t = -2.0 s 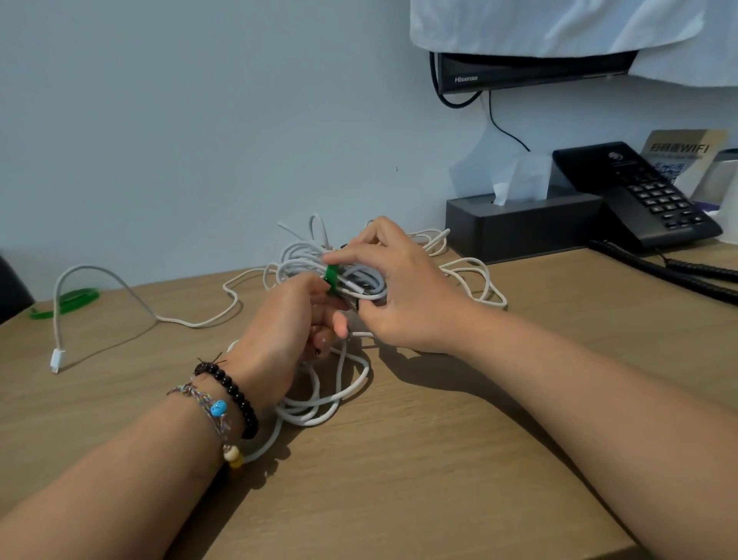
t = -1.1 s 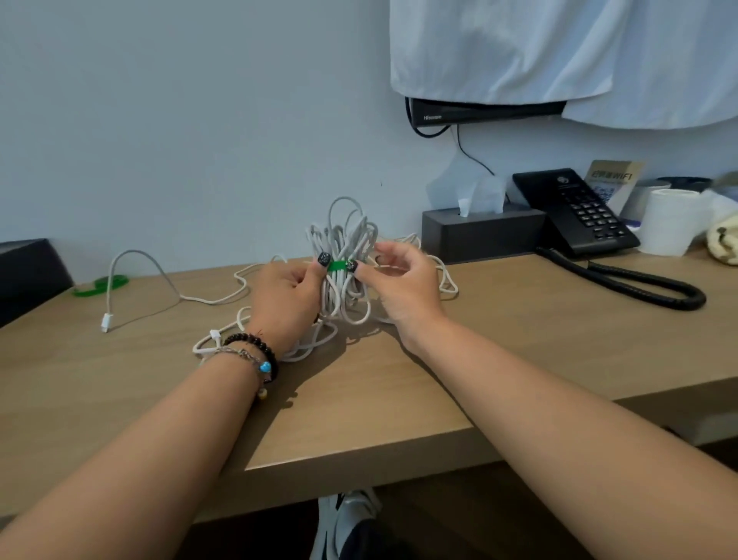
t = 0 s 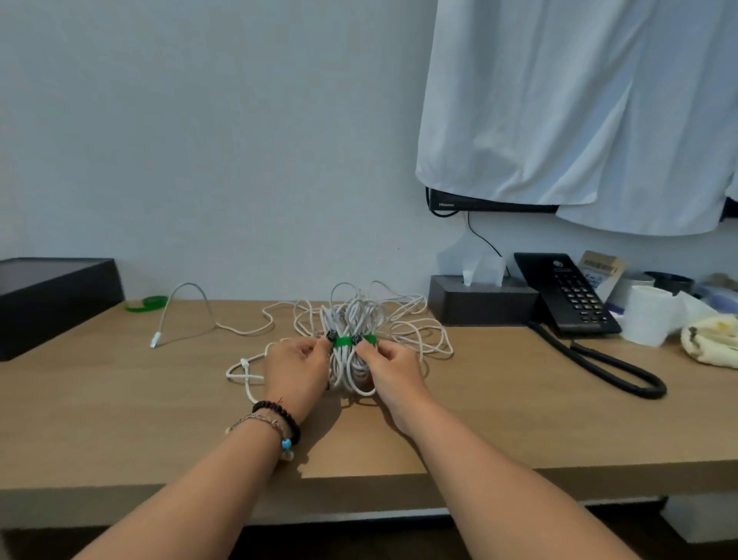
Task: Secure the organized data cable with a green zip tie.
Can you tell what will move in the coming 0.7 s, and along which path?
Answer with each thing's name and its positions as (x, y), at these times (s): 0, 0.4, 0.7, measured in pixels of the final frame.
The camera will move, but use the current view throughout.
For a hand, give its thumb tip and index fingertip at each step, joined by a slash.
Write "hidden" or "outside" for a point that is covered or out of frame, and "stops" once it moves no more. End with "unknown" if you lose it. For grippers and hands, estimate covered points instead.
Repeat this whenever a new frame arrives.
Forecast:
coiled white cable bundle with green tie: (351, 341) (363, 301) (374, 270)
left hand: (324, 334)/(325, 363) (340, 296)/(350, 316) (349, 271)/(364, 271)
right hand: (357, 345)/(352, 358) (362, 300)/(362, 305) (378, 271)/(378, 273)

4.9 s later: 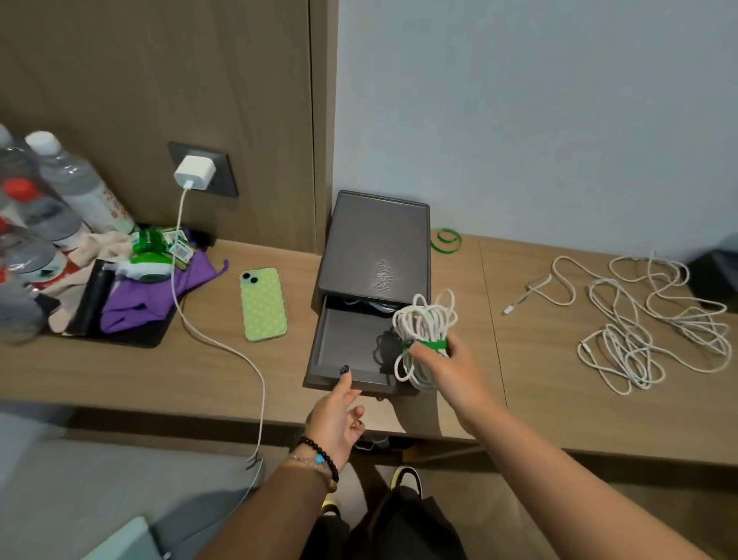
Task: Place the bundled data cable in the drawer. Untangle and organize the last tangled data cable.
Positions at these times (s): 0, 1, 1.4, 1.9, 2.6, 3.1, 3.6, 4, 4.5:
coiled white cable bundle with green tie: (423, 338) (376, 345) (367, 331) (367, 322) stops
left hand: (349, 374)/(358, 388) (366, 352)/(372, 319) (325, 362)/(347, 333) (357, 346)/(351, 304) (389, 391)/(362, 322) (386, 375)/(359, 310) (433, 339)/(424, 286) (574, 361)/(516, 304) (630, 363)/(580, 325)
right hand: (409, 348)/(415, 329) (390, 362)/(390, 330) (383, 356)/(392, 342) (383, 347)/(396, 339) (403, 352)/(416, 308) (406, 368)/(408, 321) (456, 364)/(467, 312) (561, 383)/(572, 330) (657, 394)/(648, 346)

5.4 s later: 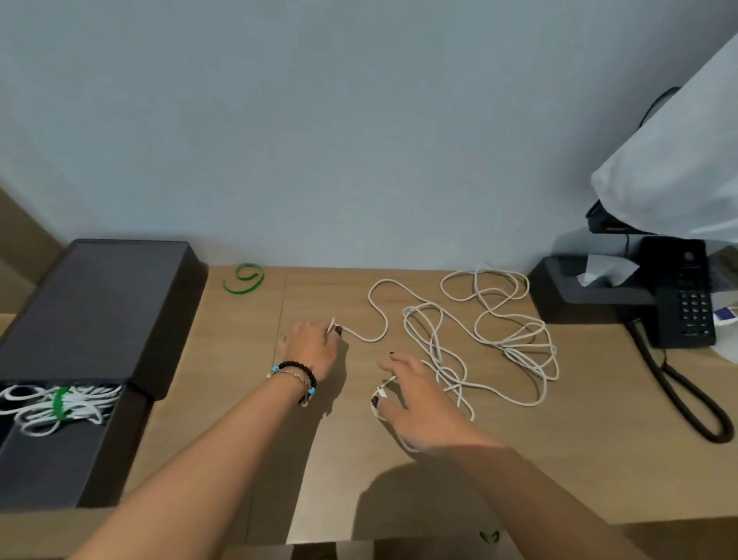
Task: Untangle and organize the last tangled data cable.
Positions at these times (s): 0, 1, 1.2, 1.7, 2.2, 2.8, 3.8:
long tangled white cable: (461, 341) (474, 347) (458, 347) (452, 334) (449, 359) (502, 442) (565, 494)
left hand: (332, 330)/(334, 345) (505, 383)/(514, 375) (485, 386)/(493, 388) (470, 390)/(473, 375) (525, 436)/(517, 426) outside outside
right hand: (378, 392)/(378, 357) (511, 408)/(499, 394) (491, 401)/(487, 409) (501, 362)/(488, 381) (534, 424)/(519, 433) (678, 499)/(670, 528) outside

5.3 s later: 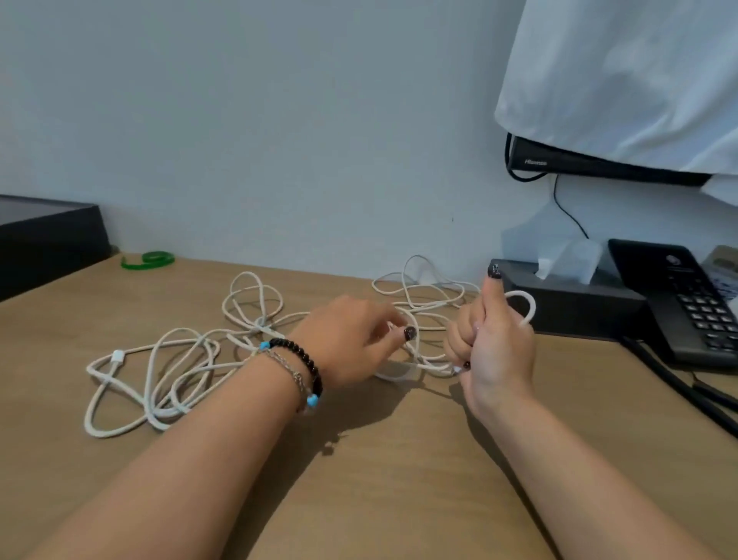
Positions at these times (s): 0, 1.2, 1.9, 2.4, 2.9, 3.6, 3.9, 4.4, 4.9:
long tangled white cable: (300, 341) (338, 339) (365, 336) (369, 340) (372, 336) (351, 340) (363, 340) (363, 338) (382, 334)
left hand: (408, 325)/(412, 319) (386, 283)/(386, 306) (399, 297)/(404, 308) (417, 338)/(410, 364) (382, 310)/(367, 337) (404, 307)/(396, 321) (385, 289)/(390, 319) (402, 308)/(400, 337) (412, 329)/(411, 358)
right hand: (487, 276)/(486, 333) (425, 301)/(446, 341) (430, 272)/(429, 286) (460, 265)/(467, 319) (527, 256)/(511, 287) (396, 335)/(427, 357) (451, 286)/(449, 317) (437, 288)/(412, 288) (503, 270)/(481, 287)

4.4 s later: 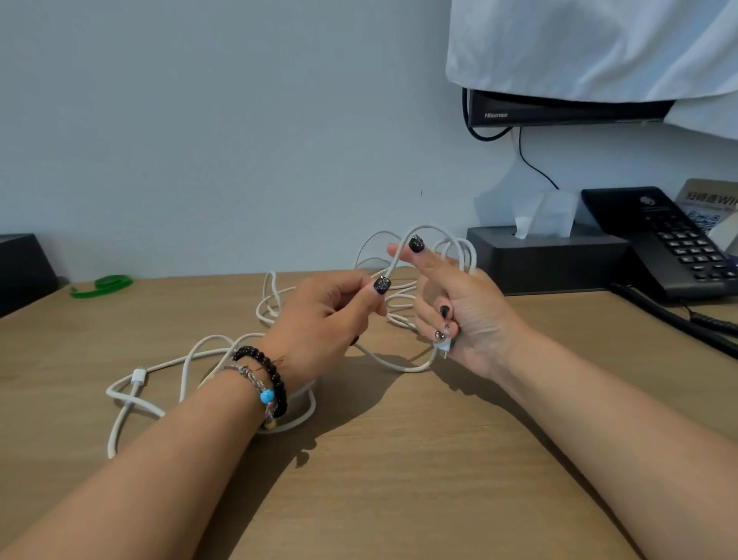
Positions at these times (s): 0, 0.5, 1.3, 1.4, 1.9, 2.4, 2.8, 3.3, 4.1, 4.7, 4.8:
long tangled white cable: (340, 323) (362, 317) (336, 338) (335, 338) (335, 340) (356, 324) (348, 338) (345, 337) (303, 347) stops
left hand: (378, 283)/(381, 315) (393, 305)/(396, 336) (391, 328)/(365, 323) (383, 334)/(357, 323) (375, 296)/(371, 303) (346, 268)/(354, 303) (386, 286)/(394, 317) (387, 296)/(380, 338) (371, 283)/(369, 302) (355, 270)/(364, 294) (357, 274)/(368, 303)
right hand: (410, 251)/(387, 263) (480, 227)/(460, 250) (374, 313)/(382, 322) (373, 332)/(390, 339) (375, 329)/(413, 345) (432, 234)/(432, 264) (395, 256)/(382, 278) (475, 202)/(462, 237) (372, 309)/(383, 317) (389, 282)/(378, 304) (392, 278)/(382, 293)

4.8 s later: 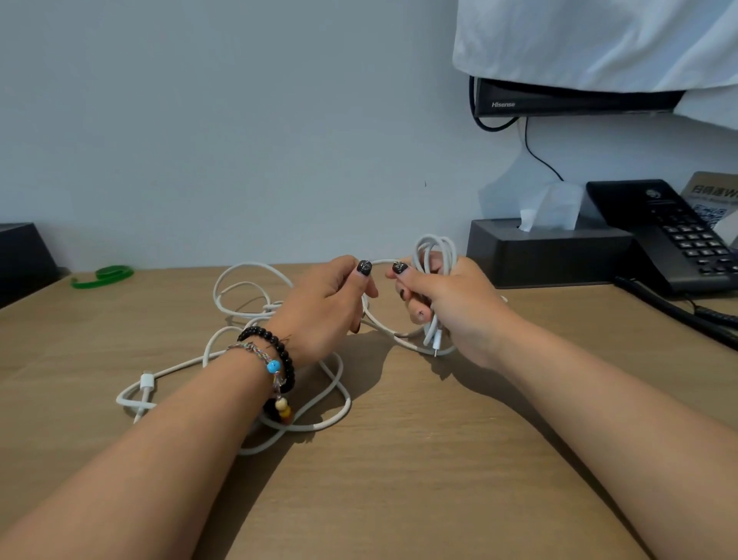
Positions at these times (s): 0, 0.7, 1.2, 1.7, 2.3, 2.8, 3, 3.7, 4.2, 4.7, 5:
long tangled white cable: (311, 341) (313, 352) (313, 347) (328, 357) (320, 369) (299, 374) (293, 369) (314, 371) (233, 339) (205, 331) (199, 329)
left hand: (362, 266)/(373, 295) (379, 270)/(378, 309) (349, 266)/(345, 298) (376, 272)/(377, 306) (404, 299)/(376, 346) (389, 365)/(354, 256) (388, 318)/(300, 237) (391, 346)/(405, 300) (262, 300)/(296, 276) (356, 263)/(347, 268) (362, 265)/(377, 278)
right hand: (397, 270)/(387, 284) (393, 275)/(416, 311) (487, 201)/(488, 237) (431, 233)/(407, 239) (463, 211)/(461, 234) (484, 200)/(480, 235) (498, 198)/(496, 237) (465, 211)/(481, 247) (441, 243)/(476, 273) (449, 223)/(468, 261) (445, 217)/(453, 267)

